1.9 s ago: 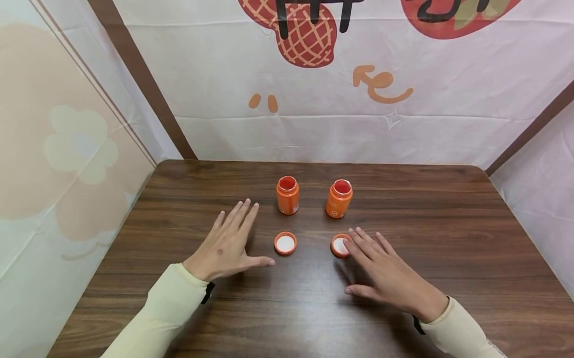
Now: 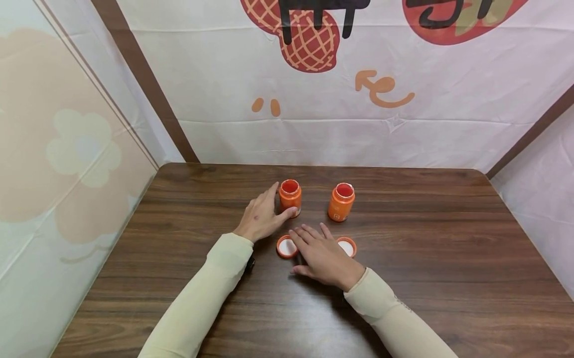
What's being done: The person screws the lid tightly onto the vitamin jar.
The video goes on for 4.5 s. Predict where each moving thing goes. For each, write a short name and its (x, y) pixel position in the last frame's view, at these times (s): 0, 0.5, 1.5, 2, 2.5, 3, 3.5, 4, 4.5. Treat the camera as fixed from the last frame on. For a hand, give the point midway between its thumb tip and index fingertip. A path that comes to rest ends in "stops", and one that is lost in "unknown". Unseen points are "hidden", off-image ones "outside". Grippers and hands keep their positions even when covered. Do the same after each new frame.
orange vitamin jar: (291, 198) (290, 198) (288, 202) (289, 210) (288, 217) (286, 220) (291, 225) stops
orange jar lid: (287, 247) (287, 247) (284, 254) (285, 256) (291, 255) (304, 248) (316, 239) (317, 233) (313, 229)
left hand: (275, 195) (277, 194) (275, 200) (276, 207) (275, 215) (275, 220) (280, 226) (284, 228) (285, 231)
right hand: (279, 251) (274, 249) (273, 252) (275, 259) (278, 255) (290, 248) (303, 235) (303, 231) (300, 230)

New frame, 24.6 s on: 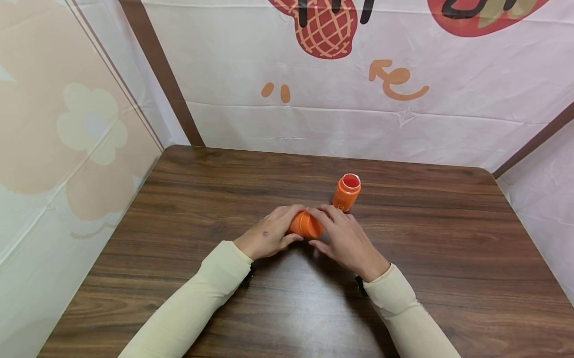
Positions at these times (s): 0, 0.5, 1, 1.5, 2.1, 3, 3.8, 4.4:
orange vitamin jar: (295, 224) (295, 223) (296, 223) (297, 222) (297, 222) (299, 221) (288, 220) (279, 207)
orange jar lid: (310, 225) (310, 225) (311, 224) (311, 223) (312, 223) (311, 217) (288, 206) (278, 192)
left hand: (293, 225) (293, 225) (294, 225) (294, 224) (294, 223) (291, 222) (278, 213) (267, 200)
right hand: (297, 226) (299, 227) (298, 225) (299, 224) (299, 222) (299, 220) (286, 220) (277, 207)

